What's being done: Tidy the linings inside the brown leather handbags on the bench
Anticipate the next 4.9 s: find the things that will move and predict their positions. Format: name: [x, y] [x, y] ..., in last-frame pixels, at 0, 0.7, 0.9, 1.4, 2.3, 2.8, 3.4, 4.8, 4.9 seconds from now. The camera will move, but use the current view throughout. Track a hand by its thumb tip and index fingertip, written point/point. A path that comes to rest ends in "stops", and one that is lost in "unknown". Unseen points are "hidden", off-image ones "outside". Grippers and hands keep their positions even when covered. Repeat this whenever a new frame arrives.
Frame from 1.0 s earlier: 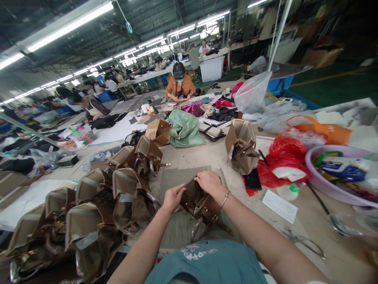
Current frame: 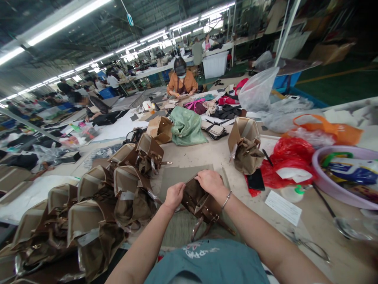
brown leather handbag: [201, 203] [202, 202] [202, 202] [202, 202] [203, 200] [204, 200] [206, 197] stops
left hand: [184, 185]/[186, 187] [185, 186]/[186, 188] [185, 187]/[187, 190] [192, 184]/[191, 183] [192, 182]/[191, 187] [192, 182]/[191, 187] [198, 177]/[197, 180] stops
right hand: [197, 177]/[200, 179] [197, 177]/[200, 178] [197, 178]/[197, 171] [198, 177]/[199, 177] [202, 176]/[201, 174] [202, 176]/[203, 176] [210, 175]/[210, 173] [209, 170]/[211, 172] [209, 171]/[212, 172]

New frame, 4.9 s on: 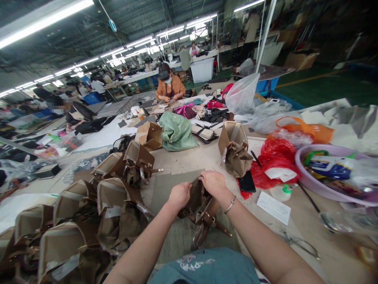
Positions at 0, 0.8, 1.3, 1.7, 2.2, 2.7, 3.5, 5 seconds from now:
brown leather handbag: [200, 204] [200, 204] [200, 204] [200, 203] [201, 201] [193, 200] [204, 213] [211, 237]
left hand: [191, 186]/[191, 190] [197, 183]/[196, 180] [197, 182]/[196, 185] [197, 180]/[195, 184] [198, 179]/[197, 180] [194, 175]/[191, 178] [179, 214]/[181, 223] [206, 213]/[204, 215]
right hand: [200, 178]/[203, 179] [202, 178]/[204, 179] [202, 177]/[204, 179] [201, 177]/[204, 179] [219, 193]/[217, 183] [191, 240]/[195, 226] [234, 199]/[234, 202] [219, 214]/[217, 211]

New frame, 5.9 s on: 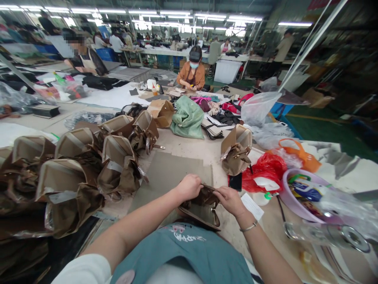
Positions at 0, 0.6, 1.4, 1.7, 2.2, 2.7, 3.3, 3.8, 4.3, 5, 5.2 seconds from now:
left hand: [202, 187]/[198, 187] [203, 187]/[198, 187] [204, 182]/[200, 182] [203, 183]/[200, 183] [199, 183]/[194, 183] [198, 179]/[194, 180] [197, 178]/[193, 180] [197, 179]/[193, 180] [193, 187]/[188, 183] [192, 176]/[188, 179] [192, 176]/[188, 177]
right hand: [215, 192]/[214, 194] [212, 193]/[212, 184] [210, 185]/[210, 188] [210, 188]/[210, 188] [208, 183]/[209, 188] [209, 182]/[210, 188] [204, 186]/[205, 183] [201, 185]/[205, 186] [201, 180]/[205, 184] [201, 181]/[206, 187] [201, 182]/[206, 188]

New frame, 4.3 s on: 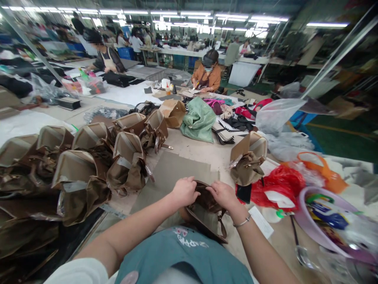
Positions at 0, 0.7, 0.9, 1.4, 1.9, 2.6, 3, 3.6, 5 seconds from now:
brown leather handbag: [205, 211] [204, 211] [203, 212] [203, 211] [202, 200] [201, 195] [199, 194] [199, 193] [204, 193]
left hand: [199, 194]/[194, 188] [199, 183]/[195, 184] [200, 182]/[195, 183] [200, 183]/[195, 184] [184, 186]/[192, 169] [203, 179]/[206, 173] [203, 174]/[203, 172] [204, 171]/[203, 171] [207, 168]/[206, 168]
right hand: [208, 188]/[212, 192] [209, 189]/[213, 195] [208, 190]/[213, 197] [205, 186]/[209, 192] [210, 183]/[214, 187] [213, 184]/[216, 190] [211, 184]/[215, 191] [211, 180]/[213, 176] [209, 175]/[212, 175]

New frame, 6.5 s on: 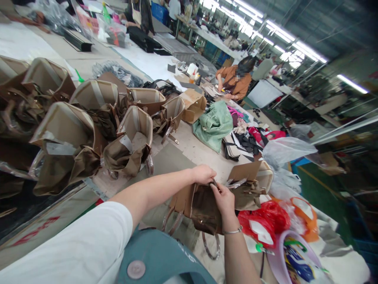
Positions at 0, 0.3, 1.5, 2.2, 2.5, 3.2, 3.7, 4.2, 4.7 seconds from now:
brown leather handbag: [200, 205] [201, 202] [187, 219] [186, 219] [187, 219] [189, 216] [189, 218] [184, 213] [186, 215]
left hand: [212, 180]/[210, 180] [204, 191]/[207, 165] [199, 193]/[202, 189] [201, 191]/[205, 190] [202, 192]/[202, 191] [203, 187]/[198, 187] [203, 187]/[199, 186] [196, 187]/[200, 177] [200, 188]/[203, 186]
right hand: [213, 186]/[213, 184] [216, 184]/[215, 189] [210, 197]/[209, 199] [211, 196]/[209, 199] [211, 196]/[209, 199] [210, 195]/[208, 199] [206, 193]/[207, 186] [207, 189]/[205, 192] [207, 189]/[206, 191]

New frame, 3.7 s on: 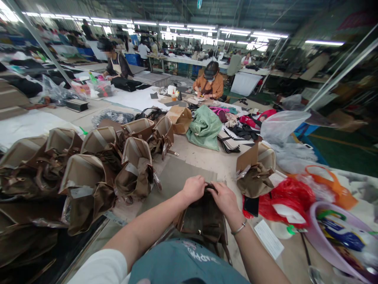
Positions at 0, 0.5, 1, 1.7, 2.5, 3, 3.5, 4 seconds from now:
brown leather handbag: [203, 217] [197, 214] [199, 215] [199, 215] [201, 216] [201, 214] [197, 213] [196, 213]
left hand: [206, 184]/[203, 185] [200, 187]/[202, 177] [203, 186]/[206, 184] [204, 184]/[205, 185] [203, 182]/[202, 184] [203, 182]/[202, 183] [201, 183]/[200, 179] [200, 183]/[201, 182]

